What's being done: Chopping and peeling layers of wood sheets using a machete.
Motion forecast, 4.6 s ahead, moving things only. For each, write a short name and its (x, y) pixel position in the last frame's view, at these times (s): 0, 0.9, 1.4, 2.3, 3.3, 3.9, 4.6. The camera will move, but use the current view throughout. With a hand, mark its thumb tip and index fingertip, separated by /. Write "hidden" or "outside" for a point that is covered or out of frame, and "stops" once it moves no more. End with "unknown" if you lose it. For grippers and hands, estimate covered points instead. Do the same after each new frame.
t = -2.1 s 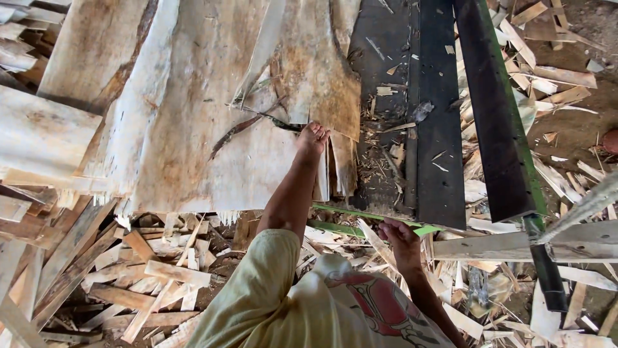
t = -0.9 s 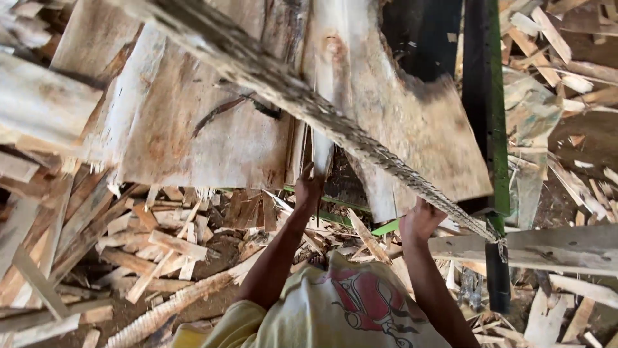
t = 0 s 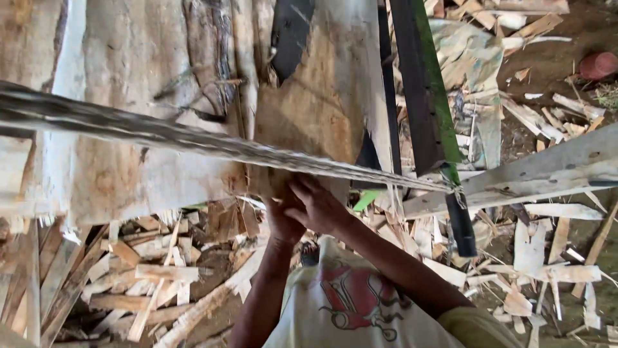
ragged wood veneer sheet: (319, 102) (326, 113) (320, 118) (320, 117) (321, 116) (323, 134) (330, 130)
long green and black blade with handle: (427, 106) (438, 112) (438, 109) (435, 111) (439, 110) (445, 106) (448, 111)
left hand: (259, 193)/(291, 171) (297, 185)/(300, 173) (316, 192)/(312, 187) (317, 190)/(315, 185) (320, 199)/(325, 192) (315, 231)/(324, 224) (324, 215)/(332, 210)
right hand: (289, 213)/(292, 182) (448, 207)/(452, 198) (451, 207)/(455, 197) (449, 202)/(450, 193) (450, 202)/(454, 193) (462, 203)/(466, 193) (460, 209)/(464, 197)

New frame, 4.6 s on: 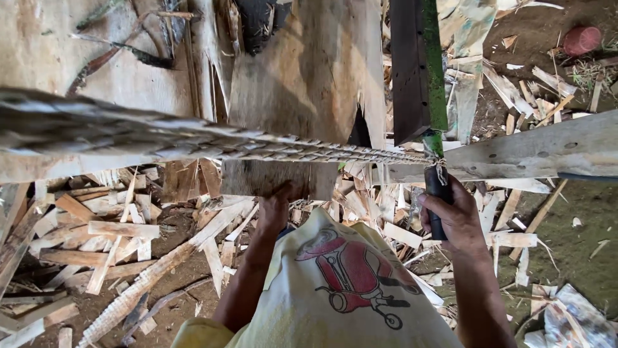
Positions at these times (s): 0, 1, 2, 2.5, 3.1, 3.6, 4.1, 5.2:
ragged wood veneer sheet: (299, 97) (311, 99) (317, 81) (324, 98) (369, 74) (323, 97) (339, 108) (338, 102)
long green and black blade with handle: (419, 89) (409, 88) (422, 65) (423, 80) (423, 80) (423, 80) (429, 77) (419, 70)
left hand: (286, 189)/(296, 186) (313, 176)/(313, 170) (290, 156)/(303, 158) (276, 204)/(279, 202) (327, 172)/(344, 177) (267, 139)/(284, 143) (302, 151)/(316, 154) (319, 144)/(314, 131)
right hand: (422, 198)/(428, 186) (412, 197)/(421, 180) (419, 192)/(426, 189) (336, 193)/(341, 183) (344, 170)/(354, 136) (291, 208)/(296, 174) (424, 208)/(430, 206) (426, 201)/(432, 196)

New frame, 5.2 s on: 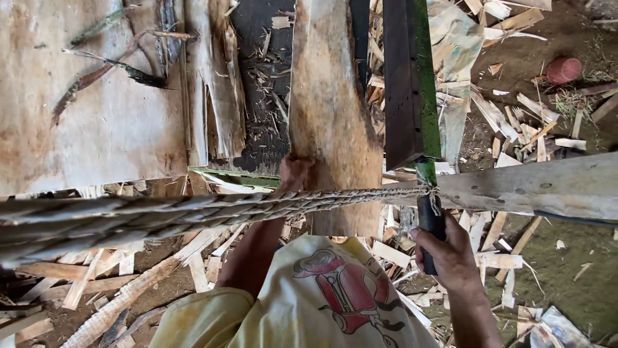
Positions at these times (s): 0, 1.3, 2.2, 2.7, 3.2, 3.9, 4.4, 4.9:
ragged wood veneer sheet: (333, 121) (340, 105) (340, 82) (326, 101) (333, 109) (343, 128) (341, 114) (316, 112)
long green and black blade with handle: (411, 106) (400, 104) (386, 104) (419, 102) (414, 119) stops
left hand: (313, 161)/(308, 148) (319, 125)/(316, 116) (331, 81)/(327, 79) (303, 137)/(299, 135) (304, 151)/(292, 136) (311, 144)/(310, 140) (320, 152)/(304, 134) (289, 147)/(303, 148)
right hand: (415, 229)/(421, 224) (405, 222)/(414, 215) (368, 214)/(378, 207) (418, 210)/(400, 209) (351, 198)/(362, 183) (359, 206)/(364, 194) (352, 208)/(366, 195) (322, 213)/(329, 189)

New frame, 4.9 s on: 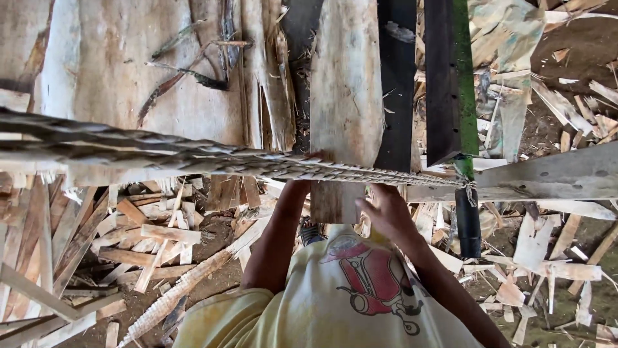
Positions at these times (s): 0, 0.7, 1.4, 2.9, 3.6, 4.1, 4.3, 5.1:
ragged wood veneer sheet: (346, 108) (348, 113) (349, 114) (360, 120) (364, 120) (371, 115) (374, 116) (385, 95)
long green and black blade with handle: (450, 104) (450, 104) (450, 104) (450, 104) (425, 107) (430, 105) stops
left hand: (320, 144)/(333, 145) (319, 149)/(330, 154) (322, 147)/(332, 149) (339, 176)/(324, 162) (360, 191)/(352, 174) (356, 179)/(355, 175) (367, 179)/(361, 175) (383, 130)/(376, 117)
right hand: (354, 205)/(360, 181) (357, 205)/(370, 180) (355, 205)/(371, 178) (383, 209)/(369, 206) (433, 214)/(435, 211) (440, 221)/(446, 213) (452, 221)/(455, 210) (431, 220)/(444, 212)

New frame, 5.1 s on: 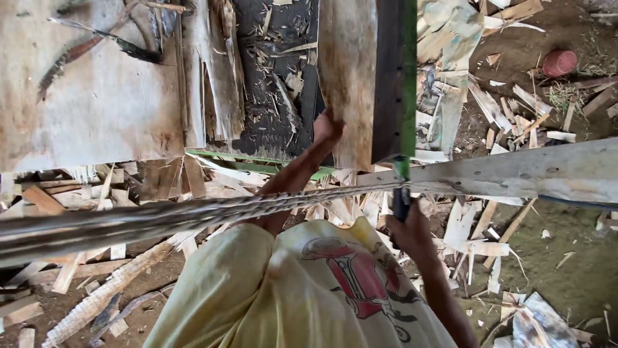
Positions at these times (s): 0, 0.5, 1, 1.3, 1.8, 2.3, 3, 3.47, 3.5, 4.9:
ragged wood veneer sheet: (348, 85) (347, 93) (303, 82) (312, 94) (308, 97) (276, 93) (269, 93) (264, 89) (265, 90) (266, 112)
long green and black blade with handle: (396, 99) (384, 110) (383, 93) (400, 104) (405, 102) (398, 87) (387, 76) (392, 93) (391, 95) (344, 92)
left hand: (345, 121)/(338, 107) (342, 124)/(333, 111) (291, 155)/(294, 156) (294, 152)/(295, 149) (291, 169)/(291, 156) (275, 181)/(274, 171) (263, 163)/(262, 155) (263, 153)/(256, 129) (263, 152)/(253, 127) (243, 191)/(258, 185)
right hand: (388, 217)/(401, 208) (372, 218)/(385, 205) (378, 215)/(391, 207) (386, 215)/(399, 207) (403, 209)/(401, 204) (394, 216)/(397, 203) (397, 208)/(419, 187) (398, 211)/(419, 190) (398, 211)/(420, 190) (305, 230)/(312, 207)

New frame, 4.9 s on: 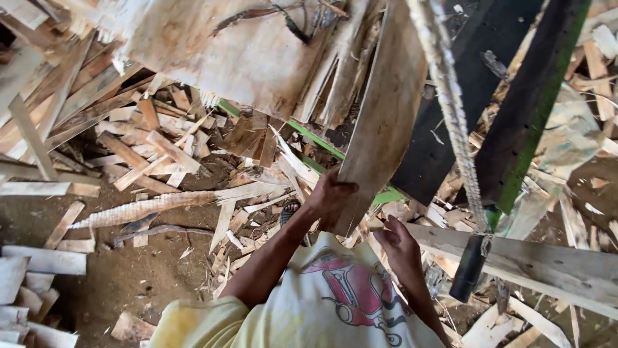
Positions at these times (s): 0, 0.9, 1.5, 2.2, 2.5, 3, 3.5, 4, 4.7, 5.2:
ragged wood veneer sheet: (386, 116) (308, 100) (315, 97) (271, 77) outside stops
bunch of dark bark strips: (275, 12) (275, 12) (275, 12) (275, 12) (275, 12) (275, 12) (275, 12) (275, 12) (275, 12) outside
left hand: (339, 171)/(352, 173) (314, 148)/(314, 142) (320, 145)/(316, 138) (270, 107)/(264, 102) (117, 74)/(117, 81) (245, 109)/(240, 111) (242, 101)/(244, 107) (238, 123)/(230, 120) (184, 98)/(172, 87) (178, 61)/(161, 52)
right hand: (380, 230)/(391, 214) (355, 217)/(357, 205) (366, 222)/(369, 211) (346, 185)/(345, 167) (216, 74)/(219, 37) (291, 139)/(300, 125) (282, 118)/(299, 99) (274, 85)/(289, 60) (274, 50)/(283, 8) (288, 59)/(291, 62)

